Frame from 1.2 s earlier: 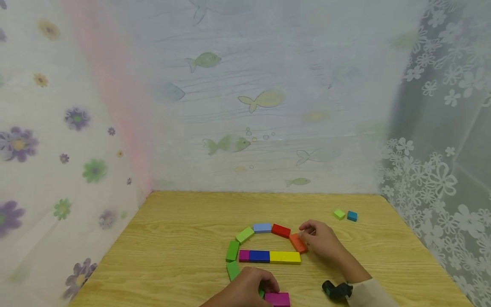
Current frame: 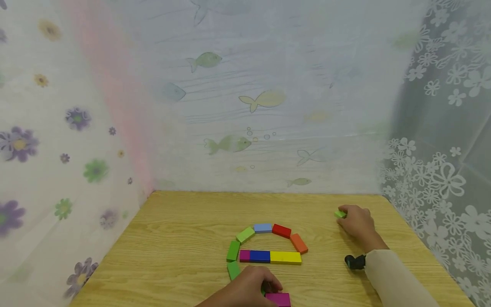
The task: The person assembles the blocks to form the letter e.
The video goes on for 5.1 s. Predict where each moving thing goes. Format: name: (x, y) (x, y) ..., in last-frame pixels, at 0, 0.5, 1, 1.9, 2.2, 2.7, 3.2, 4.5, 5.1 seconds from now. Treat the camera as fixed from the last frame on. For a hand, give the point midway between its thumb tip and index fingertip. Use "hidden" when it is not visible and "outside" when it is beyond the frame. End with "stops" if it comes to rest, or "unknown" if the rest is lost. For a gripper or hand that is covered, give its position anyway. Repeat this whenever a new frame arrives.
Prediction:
small lime green block: (340, 214) (339, 214) (335, 214) (328, 231) (326, 238) (321, 252) (311, 270) (296, 294) (296, 294)
right hand: (335, 213) (336, 214) (332, 214) (324, 232) (322, 239) (317, 253) (308, 270) (296, 293) (295, 293)

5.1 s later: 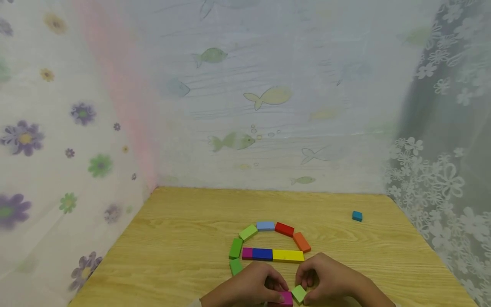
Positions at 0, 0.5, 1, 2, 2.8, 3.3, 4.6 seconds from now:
right hand: (298, 292) (298, 292) (298, 292) (304, 273) (327, 225) (342, 210) (355, 214)

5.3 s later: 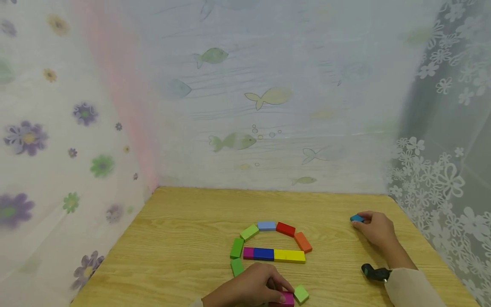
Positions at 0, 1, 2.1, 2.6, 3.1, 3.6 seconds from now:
small teal blue block: (356, 219) (344, 232) (315, 267) (309, 278) (308, 282) (307, 283)
right hand: (352, 218) (338, 232) (310, 266) (305, 278) (304, 282) (304, 283)

